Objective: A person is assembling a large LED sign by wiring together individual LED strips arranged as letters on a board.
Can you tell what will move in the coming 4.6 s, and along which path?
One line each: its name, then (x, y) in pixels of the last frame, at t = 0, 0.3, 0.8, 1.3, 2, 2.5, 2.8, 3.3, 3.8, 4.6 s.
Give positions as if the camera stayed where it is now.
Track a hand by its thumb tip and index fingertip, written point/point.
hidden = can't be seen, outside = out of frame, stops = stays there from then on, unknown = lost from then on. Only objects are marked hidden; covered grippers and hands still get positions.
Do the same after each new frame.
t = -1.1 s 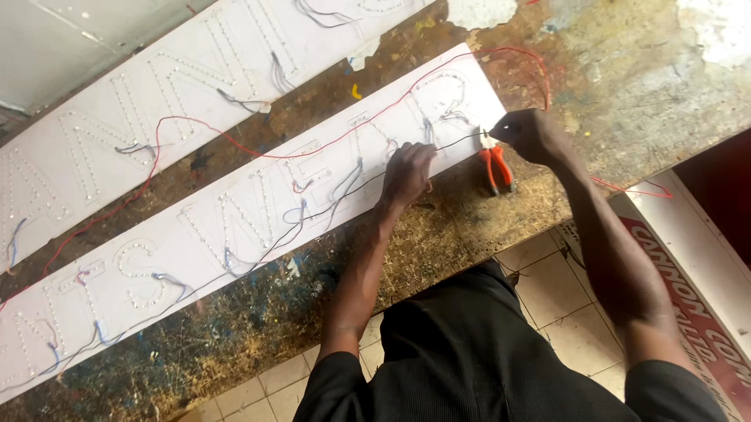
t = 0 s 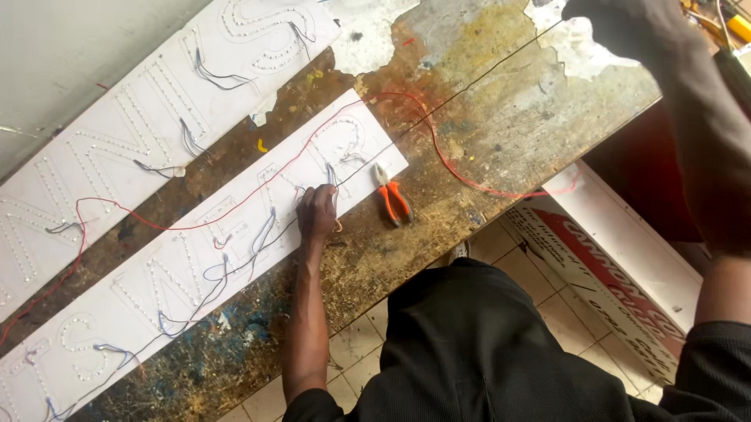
long black wire: (293, 223) (298, 223) (301, 223) (298, 223) (308, 221) (315, 217) (318, 220) (318, 221) (322, 217) (314, 217)
left hand: (330, 190)/(334, 186) (333, 191)/(339, 182) (337, 190)/(340, 184) (336, 188)/(339, 186) (348, 187)/(348, 187) (356, 180)/(355, 174) (355, 186)/(355, 184) (356, 193)/(362, 187) (353, 186)/(360, 188) (304, 229)/(305, 220)
right hand: (566, 31)/(561, 18) (545, 19)/(548, 20) outside/(528, 7) (529, 36)/(505, 4) (447, 95)/(436, 83) (389, 144)/(389, 146) (399, 149)/(400, 150) (391, 160)/(388, 160) (395, 164)/(379, 160) (383, 158)/(374, 156)

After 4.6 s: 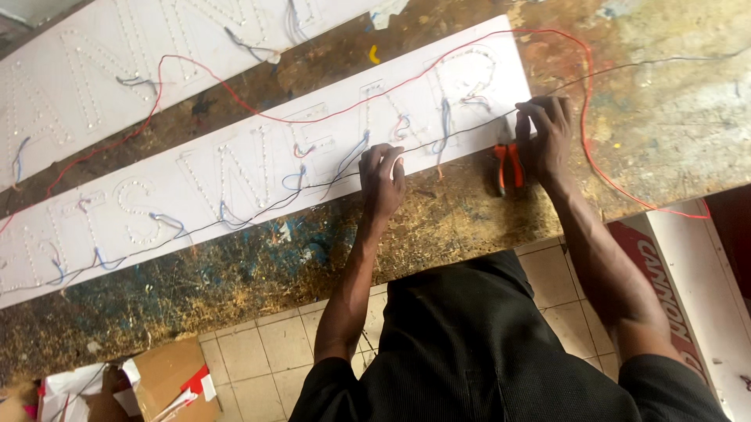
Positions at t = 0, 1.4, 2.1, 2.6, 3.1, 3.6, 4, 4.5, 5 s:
orange-handled pliers: (507, 158) (454, 126) (488, 138) (532, 169) (534, 162) (431, 137) (373, 127) (417, 128) (402, 173)
long black wire: (408, 150) (372, 185) (381, 190) (393, 179) (373, 193) (314, 245) stops
long red wire: (317, 121) (317, 121) (317, 121) (317, 121) (317, 121) (317, 121) (346, 127) (331, 147) (324, 198)
left hand: (398, 159)/(404, 150) (440, 167)/(441, 164) (459, 136)/(466, 131) (464, 137)/(464, 134) (439, 137)/(449, 130) (329, 142)/(312, 134) (312, 133)/(316, 122) (287, 153)/(277, 149) (272, 194)/(271, 189)
right hand: (523, 113)/(516, 107) (451, 135)/(454, 125) (472, 146)/(471, 128) (516, 177)/(516, 152) (517, 161)/(529, 130) (409, 141)/(407, 124) (357, 146)/(348, 114) (402, 128)/(410, 125) (396, 176)/(392, 168)

